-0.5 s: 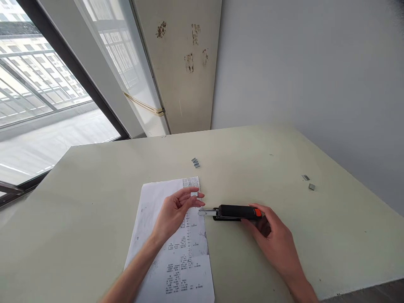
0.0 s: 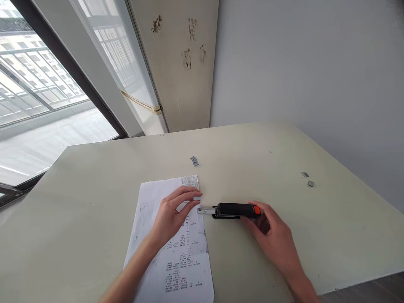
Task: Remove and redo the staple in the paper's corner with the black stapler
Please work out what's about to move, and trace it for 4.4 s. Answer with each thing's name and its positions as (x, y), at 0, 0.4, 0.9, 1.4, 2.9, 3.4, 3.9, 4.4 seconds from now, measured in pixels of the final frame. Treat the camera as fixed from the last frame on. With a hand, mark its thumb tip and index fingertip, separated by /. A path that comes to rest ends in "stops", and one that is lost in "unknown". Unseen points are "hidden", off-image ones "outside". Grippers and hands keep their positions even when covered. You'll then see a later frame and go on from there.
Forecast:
black stapler with red button: (236, 210) (237, 210) (232, 211) (232, 211) (236, 211) (236, 210) (236, 211) (231, 224)
short silver staple strip: (197, 199) (202, 203) (202, 203) (207, 209) (210, 211) (211, 211) (211, 211) hidden
left hand: (197, 201)/(203, 197) (202, 204)/(207, 202) (200, 200)/(202, 197) (205, 211)/(208, 206) (203, 212)/(206, 208) (203, 212)/(205, 208) (202, 216)/(203, 209) (217, 235)/(212, 230)
right hand: (245, 216)/(248, 205) (244, 216)/(248, 205) (247, 219)/(250, 208) (213, 215)/(209, 213) (251, 221)/(250, 205) (252, 222)/(251, 206) (252, 222)/(251, 205) (244, 220)/(239, 205)

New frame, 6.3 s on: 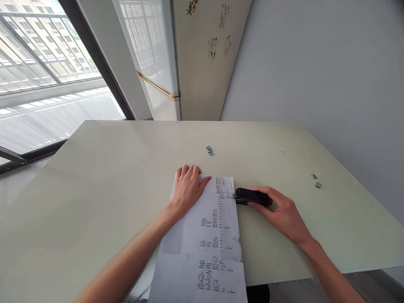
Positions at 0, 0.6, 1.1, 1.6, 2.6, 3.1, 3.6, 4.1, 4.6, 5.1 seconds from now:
black stapler with red button: (252, 197) (248, 198) (242, 194) (238, 195) (233, 195) (241, 195) (246, 195) (250, 194) (258, 204) (258, 204)
printed white paper sheets: (200, 237) (208, 237) (213, 236) (213, 236) (213, 236) (213, 236) (181, 231) (179, 224) (183, 184) (289, 173)
left hand: (210, 176)/(202, 179) (223, 224)/(229, 206) (228, 230)/(235, 208) (228, 229)/(235, 207) (228, 229)/(236, 208) (226, 228)/(234, 207) (190, 201)/(195, 182) (179, 176)/(163, 176) (161, 130)/(146, 133) (263, 205)/(257, 178)
right hand: (252, 202)/(251, 194) (255, 181)/(248, 178) (239, 174)/(234, 173) (236, 176)/(233, 174) (231, 179)/(227, 173) (240, 175)/(230, 175) (246, 199)/(243, 188) (248, 197)/(243, 191) (251, 180)/(245, 167) (302, 161)/(300, 163)

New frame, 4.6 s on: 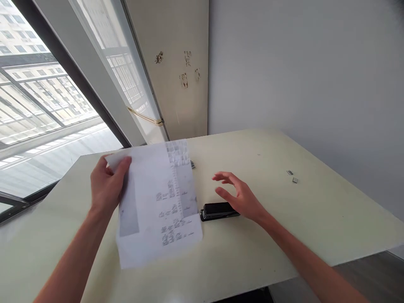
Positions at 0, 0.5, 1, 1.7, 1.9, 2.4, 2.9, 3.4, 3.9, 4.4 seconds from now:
black stapler with red button: (220, 211) (220, 211) (208, 204) (206, 207) (206, 210) (205, 210) (198, 211) (189, 213) (191, 198) (177, 173)
printed white paper sheets: (158, 202) (261, 177) (261, 196) stops
left hand: (133, 159)/(124, 163) (228, 210)/(224, 187) (204, 210)/(204, 195) (193, 216)/(192, 209) (178, 202)/(181, 196) (145, 187)/(156, 192) (154, 190)/(170, 192) (155, 193)/(162, 193) (170, 202)/(182, 194) (160, 193)/(172, 192)
right hand: (217, 189)/(215, 178) (268, 164)/(270, 165) (267, 182)/(267, 170) (228, 199)/(223, 188) (220, 195)/(214, 192) (220, 196)/(215, 198) (194, 207)/(196, 204) (186, 206)/(187, 205) (190, 200)/(191, 190) (177, 176)/(175, 169)

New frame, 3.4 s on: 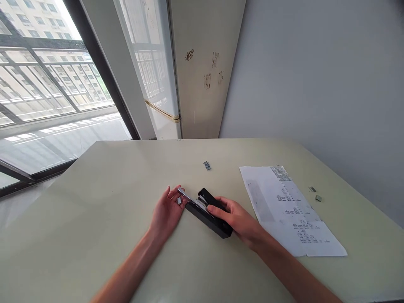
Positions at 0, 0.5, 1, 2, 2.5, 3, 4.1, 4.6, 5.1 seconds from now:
black stapler with red button: (210, 213) (211, 197) (195, 170) (199, 170) stops
printed white paper sheets: (287, 208) (287, 208) (287, 208) (287, 208) (287, 208) (287, 208) (287, 208) (279, 209) (266, 231)
short silver staple strip: (179, 200) (181, 202) (184, 204) (290, 192) (328, 202) stops
left hand: (172, 187)/(180, 187) (190, 197)/(199, 191) (178, 187)/(190, 188) (187, 190)/(197, 192) (188, 190)/(195, 193) (189, 191)/(194, 192) (191, 192)/(194, 193) (191, 192)/(194, 195) (209, 215)/(212, 219)
right hand: (208, 204)/(205, 204) (211, 199)/(211, 189) (195, 173)/(194, 165) (290, 193)/(288, 189) (323, 201)/(326, 196) (276, 179)/(274, 171) (273, 183)/(267, 182) (275, 182)/(280, 192) (254, 203)/(264, 214)

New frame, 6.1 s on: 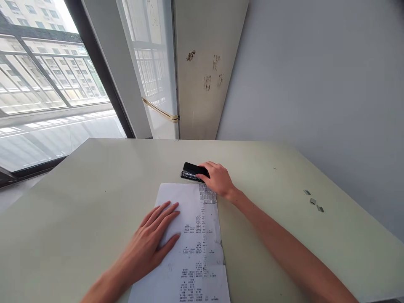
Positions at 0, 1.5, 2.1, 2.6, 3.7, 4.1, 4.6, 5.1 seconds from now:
black stapler with red button: (196, 173) (239, 189) (239, 189) (243, 189) (245, 188) stops
short silver staple strip: (205, 163) (205, 163) (205, 163) (205, 163) (201, 161) (206, 163) (214, 166) (220, 178)
left hand: (176, 237)/(182, 213) (175, 213)/(179, 197) (193, 206)/(195, 200) (228, 192)/(225, 190) (202, 161)/(201, 163) (200, 160)/(197, 160) (216, 162)/(212, 169) (223, 180)/(221, 179)
right hand: (198, 174)/(197, 170) (255, 177)/(245, 177) (254, 177)/(244, 177) (246, 191)/(245, 187) stops

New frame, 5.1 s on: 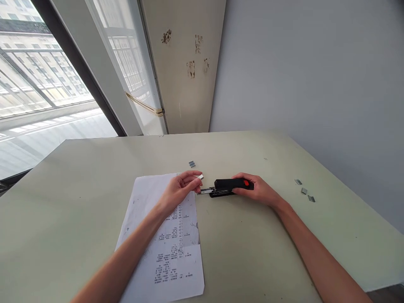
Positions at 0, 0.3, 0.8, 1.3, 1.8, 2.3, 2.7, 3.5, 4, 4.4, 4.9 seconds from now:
black stapler with red button: (232, 187) (232, 186) (232, 186) (232, 187) (232, 186) (225, 201) (224, 201) (224, 197) (225, 196) stops
printed white paper sheets: (163, 236) (163, 236) (163, 236) (163, 236) (163, 236) (163, 236) (163, 236) (166, 245) (167, 246) (174, 255) (184, 257)
short silver staple strip: (201, 177) (202, 180) (207, 190) (208, 190) (208, 190) hidden hidden hidden hidden hidden hidden
left hand: (202, 179)/(203, 177) (203, 182)/(203, 179) (203, 189)/(203, 189) (203, 190)/(203, 190) (202, 194)/(201, 192) (215, 213)/(209, 205) (213, 211)/(207, 197) (176, 178)/(168, 182) (173, 177)/(167, 189) (184, 183)/(177, 189) (189, 186)/(184, 182)
right hand: (233, 190)/(231, 185) (232, 190)/(232, 184) (233, 189)/(232, 185) (233, 189)/(232, 184) (233, 189)/(231, 185) (226, 206)/(222, 197) (224, 205)/(220, 196) (224, 201)/(223, 193) stops

